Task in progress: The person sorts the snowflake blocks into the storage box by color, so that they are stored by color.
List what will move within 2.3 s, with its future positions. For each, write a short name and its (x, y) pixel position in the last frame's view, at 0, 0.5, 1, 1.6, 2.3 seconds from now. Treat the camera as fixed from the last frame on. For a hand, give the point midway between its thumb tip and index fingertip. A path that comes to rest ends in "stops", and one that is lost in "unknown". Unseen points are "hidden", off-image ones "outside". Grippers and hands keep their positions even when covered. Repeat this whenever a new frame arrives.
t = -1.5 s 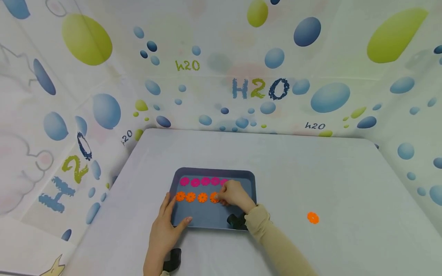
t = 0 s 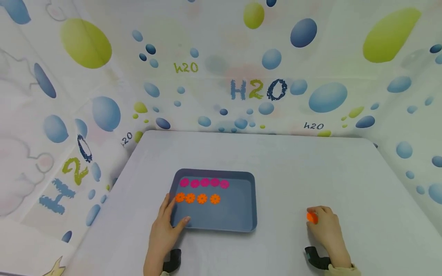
orange snowflake block: (311, 217) (310, 218) (288, 205) (239, 200) (226, 200)
right hand: (303, 216) (305, 218) (282, 204) (236, 197) (223, 199)

